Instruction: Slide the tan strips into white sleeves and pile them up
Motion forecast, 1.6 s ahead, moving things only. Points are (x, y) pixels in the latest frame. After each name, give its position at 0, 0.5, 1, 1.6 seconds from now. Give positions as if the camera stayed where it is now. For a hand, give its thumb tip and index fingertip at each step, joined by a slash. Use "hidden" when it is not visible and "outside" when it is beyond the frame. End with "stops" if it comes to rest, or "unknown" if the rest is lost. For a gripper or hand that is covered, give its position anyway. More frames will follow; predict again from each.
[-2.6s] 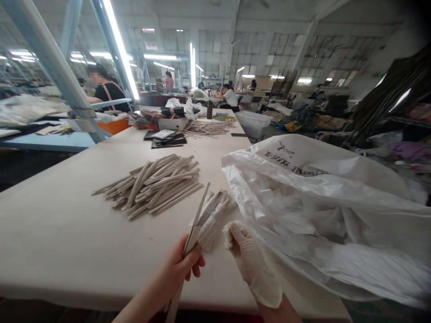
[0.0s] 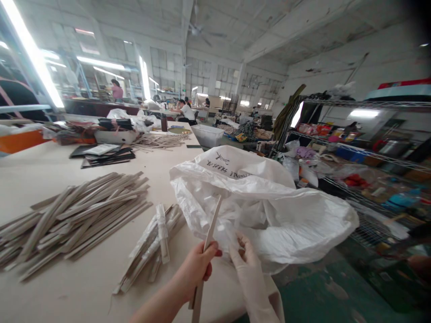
small bunch of tan strips: (204, 253) (196, 250) (175, 257) (163, 261)
bunch of thin white sleeves: (228, 233) (215, 246) (197, 252) (190, 260)
left hand: (219, 242)/(218, 252) (213, 242)/(208, 246) (191, 260)/(190, 259) (179, 251)/(177, 260)
right hand: (231, 244)/(234, 232) (239, 253)/(231, 254) (234, 259)/(231, 260) (212, 237)/(206, 235)

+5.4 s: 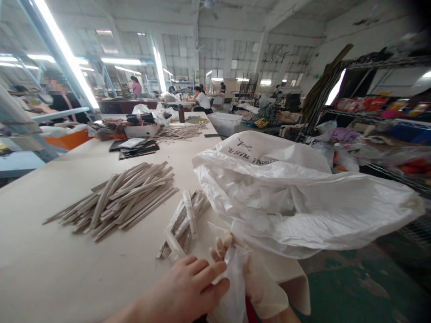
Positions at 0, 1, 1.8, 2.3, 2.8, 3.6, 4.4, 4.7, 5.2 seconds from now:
small bunch of tan strips: hidden (198, 218) (193, 219) (207, 255) (193, 240) (200, 244) (187, 253) (185, 252) (191, 254)
bunch of thin white sleeves: (230, 285) (204, 299) (195, 286) (216, 256) (214, 254) (211, 250) (201, 267) (198, 287) (212, 272)
left hand: (216, 289)/(226, 284) (210, 223)/(206, 227) (206, 225)/(202, 232) (208, 261)/(203, 268) (202, 244)/(198, 251) (197, 254)/(198, 250) (180, 263)/(179, 268) (183, 265)/(178, 276) (190, 266)/(185, 277)
right hand: (232, 234)/(229, 233) (203, 255)/(198, 260) (206, 245)/(197, 252) (210, 232)/(203, 227) unknown

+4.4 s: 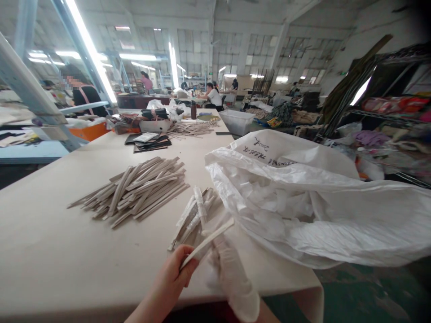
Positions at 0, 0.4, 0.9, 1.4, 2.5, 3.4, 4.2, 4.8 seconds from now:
small bunch of tan strips: (199, 249) (198, 247) (203, 250) (193, 205) (198, 231) (181, 267) (184, 276) (185, 266)
bunch of thin white sleeves: (214, 265) (212, 283) (225, 270) (199, 278) (218, 284) (227, 278) (230, 279) (232, 281)
left hand: (193, 258)/(192, 262) (196, 260)/(190, 270) (203, 262)/(197, 272) (193, 211)/(194, 217) (201, 245)/(199, 250) (175, 279)/(173, 286) (176, 287)/(173, 294) (177, 278)/(172, 286)
right hand: (221, 232)/(213, 243) (219, 233)/(210, 241) (227, 231)/(221, 243) (196, 226)/(195, 236) (215, 247)/(213, 248) (220, 231)/(215, 232) (220, 232)/(223, 238) (222, 232)/(224, 244)

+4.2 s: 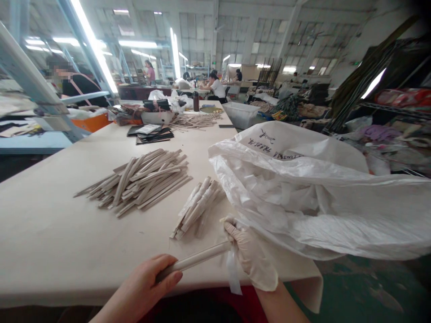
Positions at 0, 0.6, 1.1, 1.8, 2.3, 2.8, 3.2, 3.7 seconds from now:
small bunch of tan strips: (189, 262) (189, 253) (192, 247) (192, 254) (191, 256) (199, 246) (203, 258) (205, 254)
bunch of thin white sleeves: (233, 266) (235, 268) (221, 279) (229, 268) (230, 267) (220, 246) (227, 285) (229, 283)
left hand: (181, 272)/(178, 278) (181, 264)/(177, 271) (184, 262)/(183, 264) (176, 274)/(180, 268) (174, 274)/(179, 267) (195, 249)/(196, 238) (201, 261)/(202, 254) (196, 265)/(195, 249)
right hand: (224, 222)/(226, 228) (226, 223)/(228, 234) (210, 236)/(213, 254) (222, 223)/(218, 219) (215, 231)/(211, 230) (194, 254)/(201, 268) (223, 235)/(217, 240) (214, 235)/(213, 242)

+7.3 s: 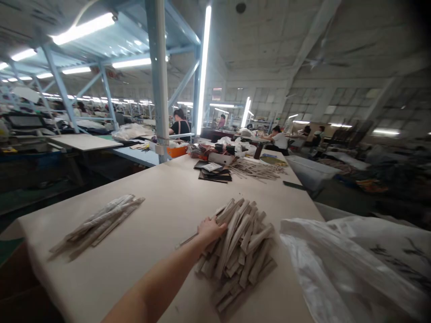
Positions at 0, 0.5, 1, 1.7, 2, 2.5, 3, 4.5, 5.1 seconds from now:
left hand: (224, 223)/(215, 217) outside outside outside outside outside outside outside unknown

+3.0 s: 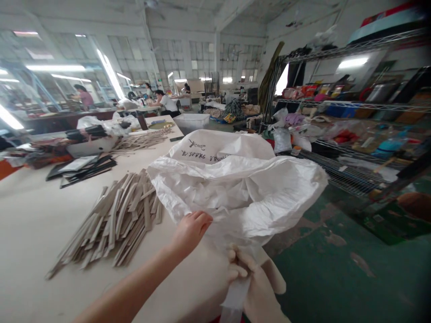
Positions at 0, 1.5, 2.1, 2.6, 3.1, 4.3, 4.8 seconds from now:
bunch of thin white sleeves: (236, 289) hidden (191, 293) (205, 315) (201, 303) (199, 319) outside
left hand: (210, 221)/(213, 222) (175, 217)/(175, 221) (186, 263)/(190, 262) (181, 245)/(179, 248) (185, 258)/(182, 258) (173, 245)/(175, 252) (182, 277)/(182, 288)

